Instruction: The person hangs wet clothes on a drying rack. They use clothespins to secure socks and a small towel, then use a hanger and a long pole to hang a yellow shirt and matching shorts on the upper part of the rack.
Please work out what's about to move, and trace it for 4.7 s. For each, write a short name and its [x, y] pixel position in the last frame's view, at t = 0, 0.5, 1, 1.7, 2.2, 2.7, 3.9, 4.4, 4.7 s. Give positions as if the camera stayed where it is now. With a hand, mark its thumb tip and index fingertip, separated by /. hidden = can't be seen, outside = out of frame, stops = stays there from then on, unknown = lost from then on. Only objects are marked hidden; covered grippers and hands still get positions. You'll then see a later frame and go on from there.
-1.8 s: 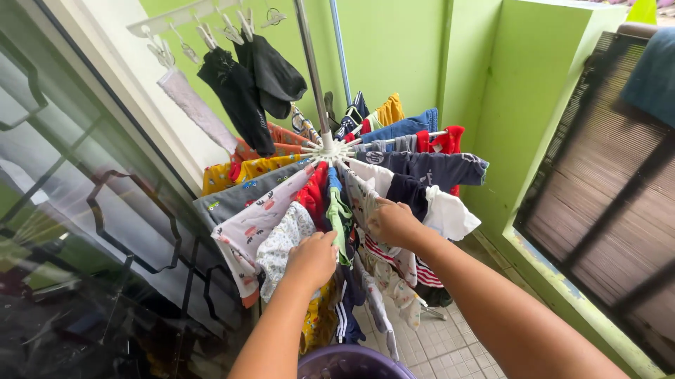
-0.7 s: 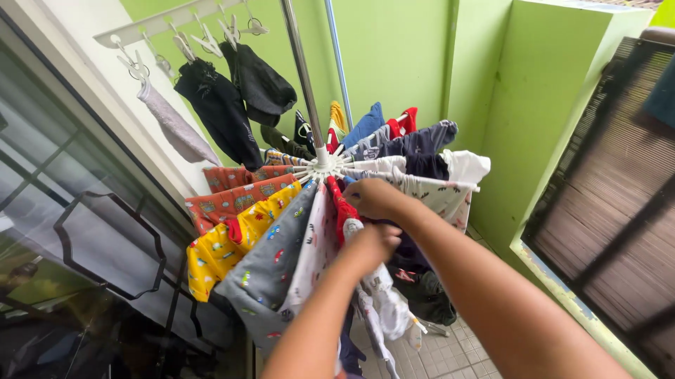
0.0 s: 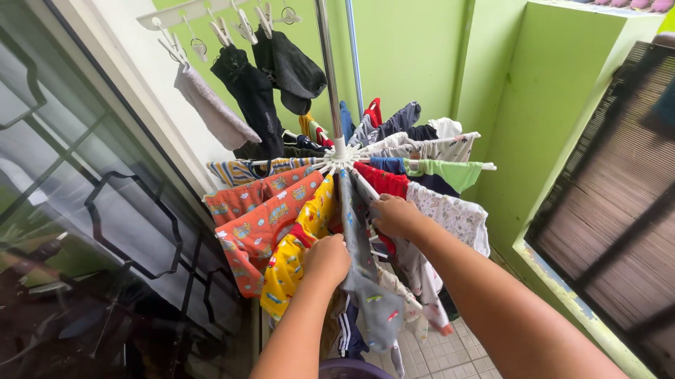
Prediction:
rotating clothes drying rack: [341, 163] [339, 167] [358, 254] stops
purple laundry basket: [348, 371] [348, 371] outside outside outside outside outside outside outside
left hand: [340, 245]/[342, 241] [268, 290]/[265, 274] outside outside outside outside outside outside outside
right hand: [373, 222]/[370, 207] [307, 253]/[300, 246] outside/[320, 365] outside/[313, 371] outside outside outside outside outside

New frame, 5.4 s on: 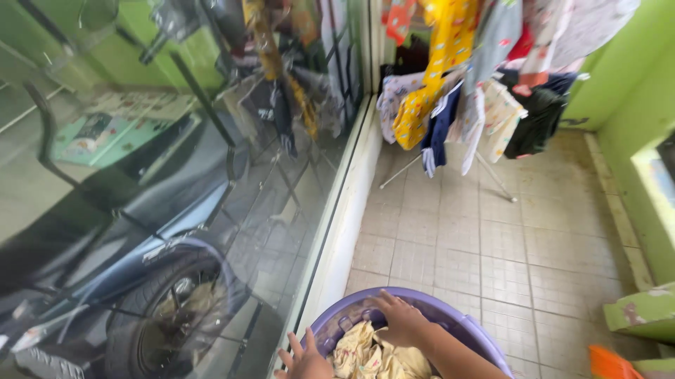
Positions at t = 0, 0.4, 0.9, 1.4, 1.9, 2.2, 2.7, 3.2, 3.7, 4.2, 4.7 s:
left hand: [322, 366]/[306, 331] [395, 258]/[378, 233] outside unknown
right hand: [381, 334]/[362, 302] [482, 257]/[487, 235] outside unknown

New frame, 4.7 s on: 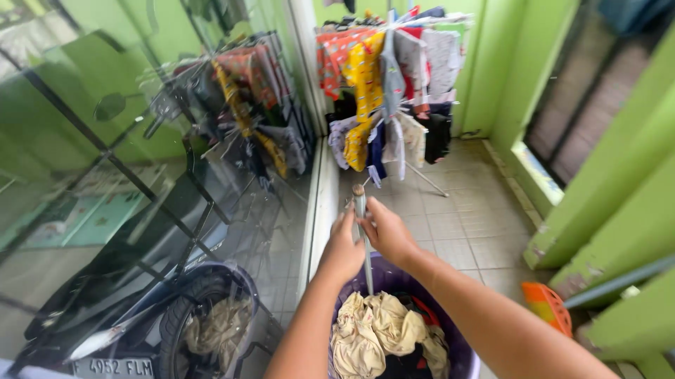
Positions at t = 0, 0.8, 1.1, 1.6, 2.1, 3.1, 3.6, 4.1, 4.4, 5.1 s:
long metal pole: [365, 240] [359, 264] [360, 256] [360, 256] [360, 256] [360, 256] [360, 256] hidden hidden hidden
pale yellow patterned shirt: [359, 332] [359, 332] [355, 336] [350, 317] [343, 261] [351, 198] [411, 123] [465, 214] [481, 198] [487, 180]
left hand: [361, 242]/[354, 206] [329, 323]/[315, 298] [328, 321]/[313, 295] [332, 310]/[312, 292] [328, 289]/[331, 287] [282, 72]/[246, 32] [413, 117]/[402, 125] [482, 57]/[479, 73] [515, 50]/[502, 64] [550, 82]/[555, 51]
right hand: [358, 221]/[365, 215] [361, 277]/[366, 280] [353, 344]/[338, 325] [332, 274]/[330, 285] [324, 220]/[337, 218] [328, 79]/[323, 70] outside [480, 108]/[497, 108] [517, 133]/[520, 126] [537, 137]/[547, 132]

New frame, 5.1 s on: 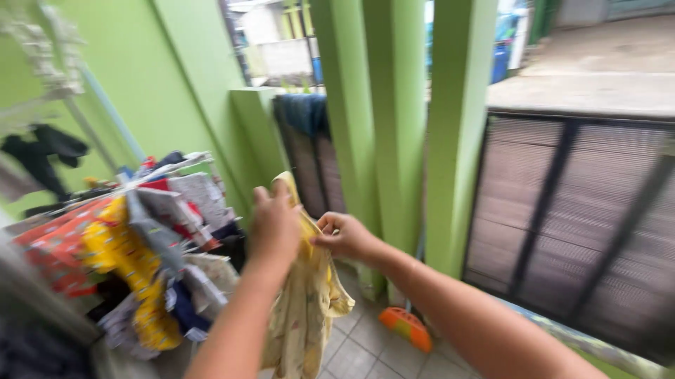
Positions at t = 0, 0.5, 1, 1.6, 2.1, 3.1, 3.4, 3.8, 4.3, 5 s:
pale yellow patterned shirt: [304, 295] [467, 254] outside outside outside outside outside outside outside [373, 315]
wire clothes hanger: hidden hidden hidden outside hidden hidden outside outside outside [428, 260]
left hand: [293, 210]/[282, 192] [370, 224]/[384, 205] outside outside unknown
right hand: [312, 242]/[315, 234] [531, 148]/[536, 148] outside outside unknown

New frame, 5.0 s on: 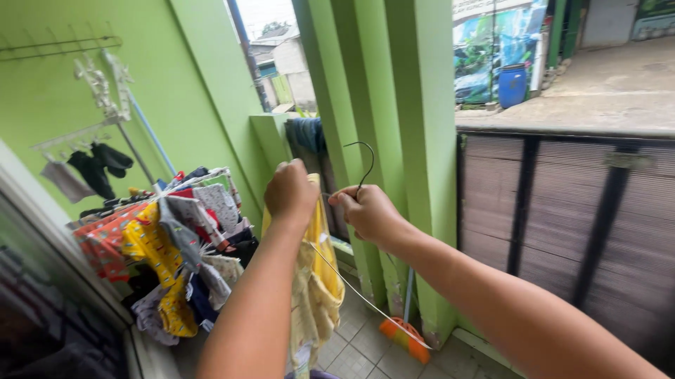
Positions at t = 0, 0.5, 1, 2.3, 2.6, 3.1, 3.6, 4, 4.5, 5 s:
pale yellow patterned shirt: [311, 284] [300, 276] [305, 280] [234, 316] [235, 334] [220, 334] [208, 330] [191, 355] outside outside
wire clothes hanger: [353, 242] [272, 187] [286, 203] [192, 240] [192, 270] [171, 269] [158, 287] [149, 304] [224, 366] hidden
left hand: [305, 180]/[302, 179] [267, 262]/[267, 256] [262, 241]/[276, 233] [204, 320]/[197, 327] [235, 313]/[226, 315] [228, 318]/[226, 319] [205, 329]/[207, 316] [235, 343]/[221, 347] outside outside
right hand: [340, 192]/[329, 198] [253, 149]/[248, 144] [262, 177]/[253, 176] [175, 208]/[185, 218] [164, 244]/[176, 252] [148, 252]/[156, 258] [136, 275]/[146, 281] [128, 285]/[131, 294] [222, 354]/[223, 357] outside

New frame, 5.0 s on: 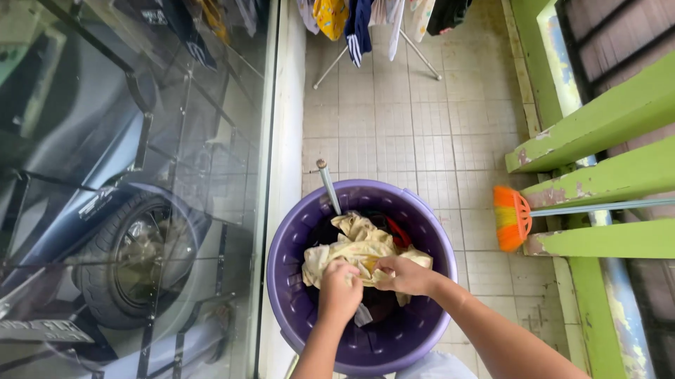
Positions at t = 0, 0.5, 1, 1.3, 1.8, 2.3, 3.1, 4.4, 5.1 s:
pale yellow patterned shirt: [361, 258] [342, 260] [342, 264] [347, 264] [347, 264] [346, 265] [340, 278] [346, 252] [307, 263]
wire clothes hanger: hidden hidden hidden hidden hidden hidden hidden [356, 144] [248, 258]
left hand: [353, 279]/[358, 274] [315, 259]/[313, 255] [331, 268]/[324, 254] [339, 266]/[329, 254] [343, 268]/[340, 250] [350, 266]/[346, 259] [317, 270]/[316, 244] [180, 253]/[168, 202] [220, 279]/[226, 279]
right hand: [376, 286]/[373, 276] [355, 256]/[362, 265] [345, 266]/[344, 267] [349, 260]/[353, 260] [353, 258]/[353, 255] [356, 265]/[354, 265] [352, 260]/[353, 261] [343, 114]/[354, 132] [331, 159]/[316, 148]

